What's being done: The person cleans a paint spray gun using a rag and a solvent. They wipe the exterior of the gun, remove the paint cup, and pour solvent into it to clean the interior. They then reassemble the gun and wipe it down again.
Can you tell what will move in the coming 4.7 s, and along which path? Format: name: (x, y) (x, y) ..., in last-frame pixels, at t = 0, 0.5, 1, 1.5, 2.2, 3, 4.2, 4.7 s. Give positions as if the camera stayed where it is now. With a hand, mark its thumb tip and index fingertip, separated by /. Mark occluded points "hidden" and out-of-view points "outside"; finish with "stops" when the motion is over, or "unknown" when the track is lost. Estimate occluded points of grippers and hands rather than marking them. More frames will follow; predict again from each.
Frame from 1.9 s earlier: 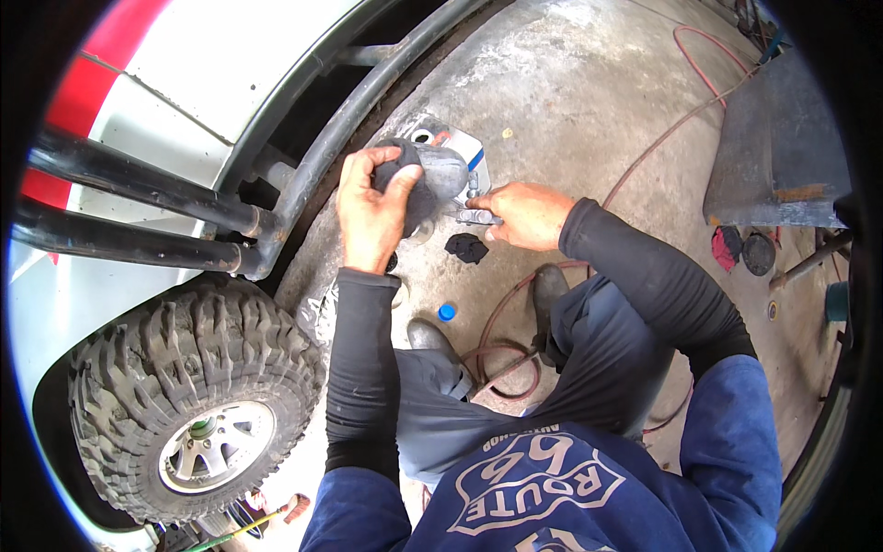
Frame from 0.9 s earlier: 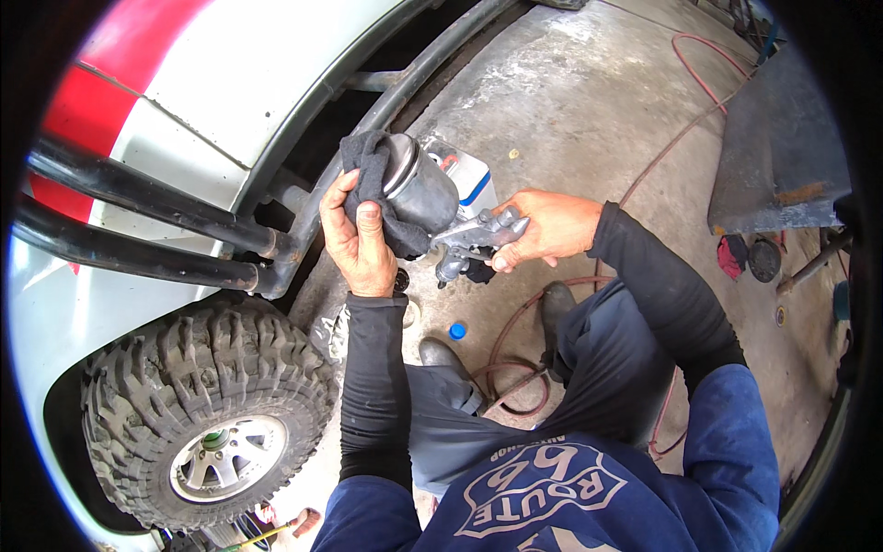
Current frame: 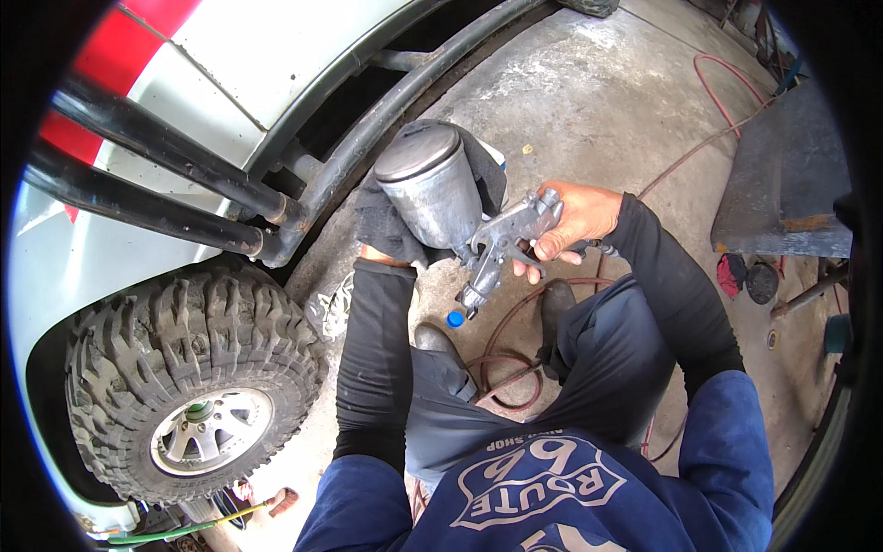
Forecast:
metal paint spray gun: (486, 232) (482, 190) (486, 179) (485, 164) (473, 190) (480, 163) (482, 164) (476, 175)
dark grey wiping rag: (386, 221) (415, 156) (427, 194) (391, 184) (402, 193) (431, 162) (422, 168) (451, 189)
round metal paint cup lid: (417, 152) (431, 101) (440, 84) (451, 78) (422, 109) (444, 77) (442, 84) (425, 107)
left hand: (382, 160)/(409, 142) (437, 168)/(420, 158) (408, 157)/(407, 153) (371, 170)/(355, 153) (387, 143)/(372, 133) (431, 162)/(418, 147) (414, 166)/(406, 154) (443, 187)/(452, 172)
right hand: (539, 261)/(514, 252) (514, 217)/(497, 211) (525, 208)/(500, 197) (516, 195)/(503, 188) (507, 222)/(490, 212) (517, 195)/(498, 183) (513, 190)/(503, 189) (494, 209)/(497, 206)

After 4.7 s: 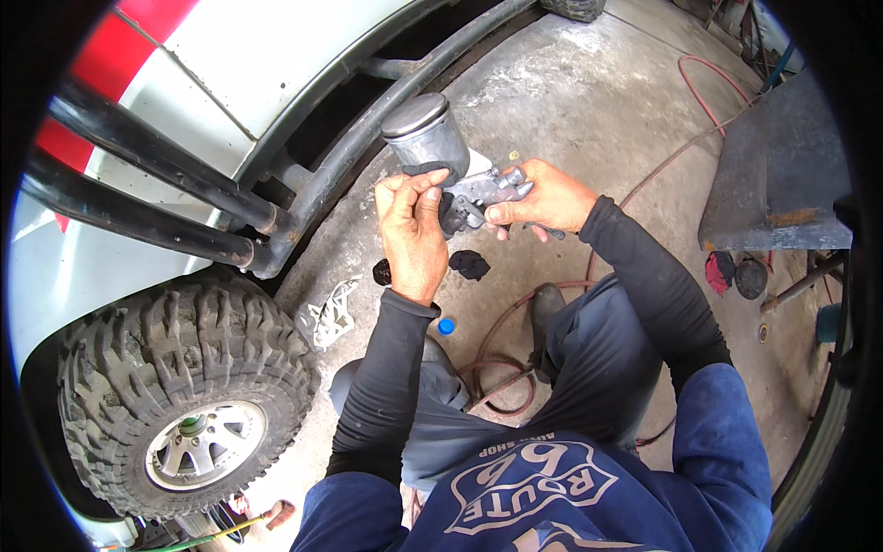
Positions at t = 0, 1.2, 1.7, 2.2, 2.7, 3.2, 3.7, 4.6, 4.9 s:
metal paint spray gun: (466, 182) (477, 150) (467, 153) (464, 152) (464, 156) (466, 152) (475, 135) (468, 157) (464, 153)
dark grey wiping rag: (441, 196) (431, 217) (433, 183) (439, 183) (430, 195) (428, 208) (452, 193) (444, 210) (432, 189)
round metal paint cup lid: (415, 115) (451, 61) (433, 67) (432, 66) (430, 76) (430, 73) (446, 45) (426, 71) (422, 70)
left hand: (433, 194)/(442, 180) (420, 179)/(418, 163) (442, 198)/(431, 189) (452, 195)/(436, 179) (440, 198)/(428, 188) (420, 188)/(410, 177) (461, 211)/(473, 198) (446, 182)/(432, 178) (442, 185)/(433, 183)
right hand: (485, 215)/(488, 212) (506, 178)/(501, 179) (491, 188)/(496, 190) (489, 186)/(493, 187) (485, 194)/(493, 192) (486, 188)/(493, 187) (493, 168)/(495, 167) (480, 191)/(486, 187) (479, 191)/(485, 190)

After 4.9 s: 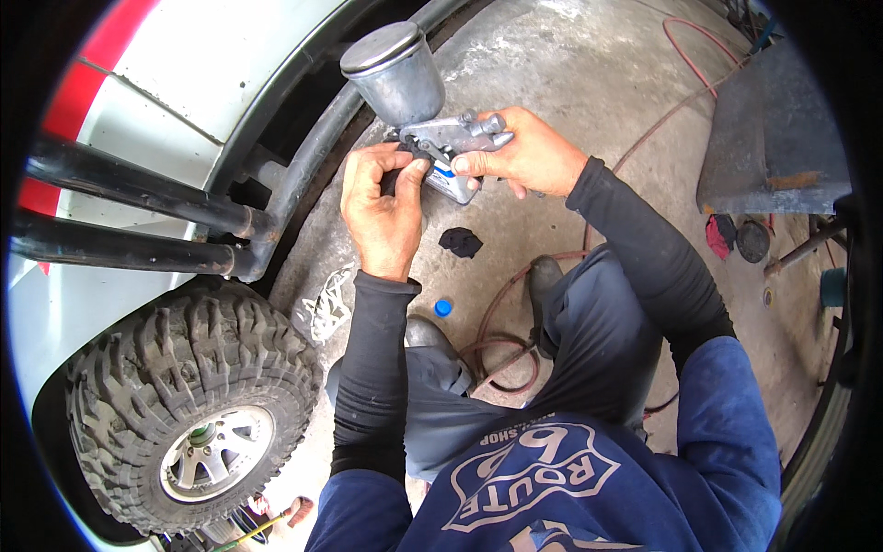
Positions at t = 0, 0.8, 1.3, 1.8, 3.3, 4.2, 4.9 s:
metal paint spray gun: (436, 130) (437, 126) (440, 137) (438, 140) (444, 95) (453, 82) (462, 89)
dark grey wiping rag: (406, 171) (420, 203) (420, 148) (432, 173) (498, 175) (539, 177) (561, 236)
round metal paint cup lid: (381, 48) (382, 43) (375, 72) (373, 75) (410, 26) hidden hidden
left hand: (417, 166)/(405, 165) (412, 169)/(400, 168) (438, 171)/(436, 162) (418, 155)/(417, 153) (490, 148)/(487, 140) (530, 170)/(528, 163) (551, 199)/(551, 189)
right hand: (455, 169)/(463, 167) (451, 166)/(461, 159) (473, 175)/(460, 166) (472, 176)/(459, 170) (455, 86)/(457, 111) (466, 70)/(456, 96) (481, 71)/(469, 93)

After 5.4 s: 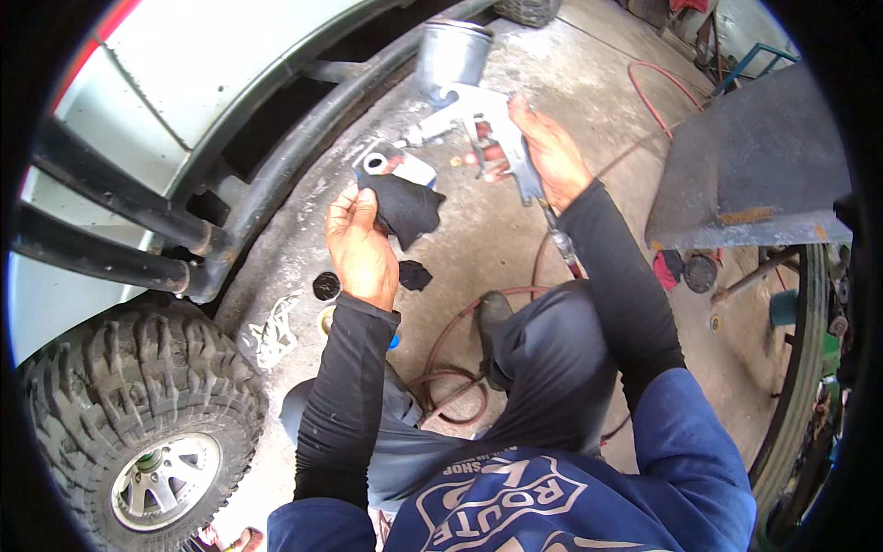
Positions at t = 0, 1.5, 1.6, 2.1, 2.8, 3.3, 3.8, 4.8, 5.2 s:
metal paint spray gun: (472, 108) (473, 179) (475, 180) (440, 204) (419, 223) (421, 226) (418, 217) (436, 175) (434, 176)
dark grey wiping rag: (404, 204) (441, 247) (420, 224) (324, 194) (348, 169) (365, 160) (353, 183) (310, 195) (344, 234)
round metal paint cup lid: (458, 26) (423, 58) (427, 58) (389, 127) (359, 200) (351, 183) (343, 167) (388, 118) (386, 118)
left hand: (371, 191)/(366, 182) (398, 183)/(393, 172) (405, 189)/(395, 180) (289, 170)/(279, 163) (349, 180)/(349, 167) (381, 196)/(380, 178) (360, 193)/(344, 173) (273, 190)/(280, 164) (340, 209)/(321, 222)
right hand: (516, 96)/(477, 114) (515, 131)/(483, 171) (516, 135)/(486, 171) (470, 195)/(478, 204) (451, 255)/(466, 223) (436, 250)/(459, 226) (430, 247)/(457, 224) (456, 196)/(471, 195) (453, 199)/(471, 193)

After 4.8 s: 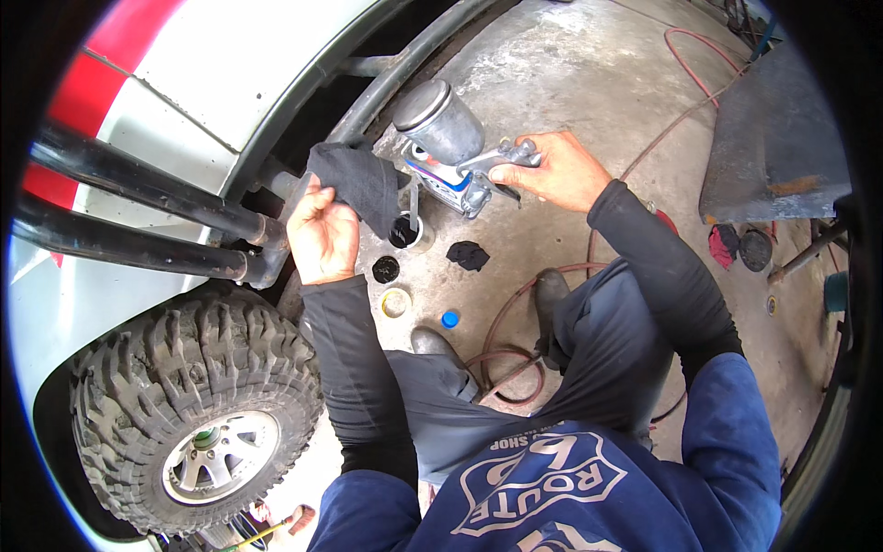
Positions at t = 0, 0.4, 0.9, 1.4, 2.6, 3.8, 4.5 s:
metal paint spray gun: (475, 155) (473, 156) (478, 171) (465, 203) (485, 232) (500, 262) (522, 248)
dark grey wiping rag: (356, 182) (394, 218) (383, 241) (406, 213) (427, 251) (467, 294) (467, 294)
round metal paint cup lid: (421, 105) (420, 106) (421, 130) (406, 170) (428, 195) (461, 241) (476, 269)
left hand: (321, 181)/(325, 157) (389, 194)/(371, 207) (358, 201)/(350, 222) (362, 176)/(371, 173) (406, 227)/(407, 201) (474, 252)/(451, 230) (459, 265)/(478, 267)
right hand: (494, 173)/(512, 171) (492, 177)/(513, 170) (494, 190)/(519, 176) (484, 221)/(506, 204) (524, 244)/(522, 239) (526, 276)/(516, 267) (550, 262)/(541, 251)

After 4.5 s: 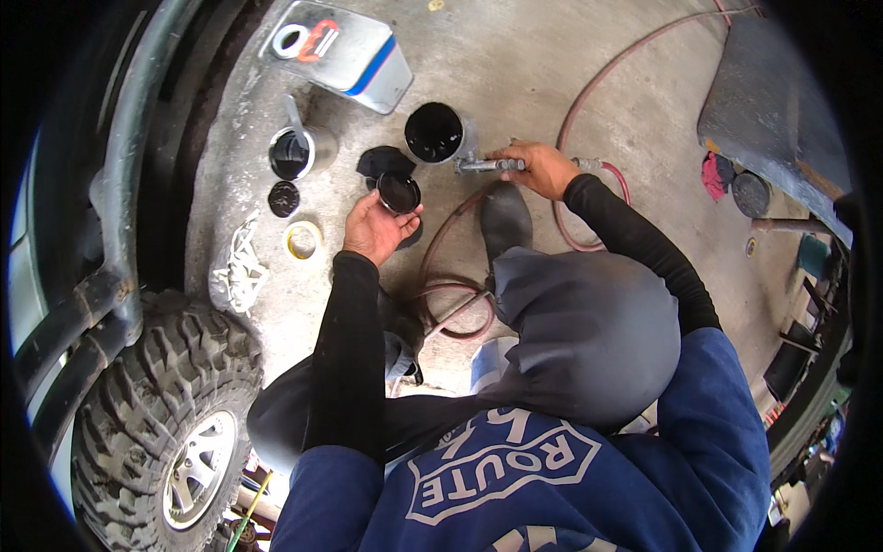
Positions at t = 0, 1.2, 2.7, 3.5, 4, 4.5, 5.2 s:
metal paint spray gun: (464, 155) (465, 127) (399, 128) (441, 129) (445, 127) (443, 129) (416, 152)
round metal paint cup lid: (399, 192) (421, 189) stops
K92 urethane thinner can: (342, 55) (342, 55) (590, 65) (582, 119) (586, 120) (586, 120) (440, 28)
left hand: (374, 190)/(402, 185) (490, 122)/(491, 117) (427, 114)/(414, 138) (471, 123)/(447, 140) (472, 124)/(440, 133) (471, 123)/(450, 137) (446, 137)/(434, 155)
right hand: (504, 176)/(490, 158) (513, 165)/(486, 115) (683, 86)/outside (638, 87)/(593, 12) (634, 74)/(586, 9) (633, 73)/(588, 8) (471, 9)/outside

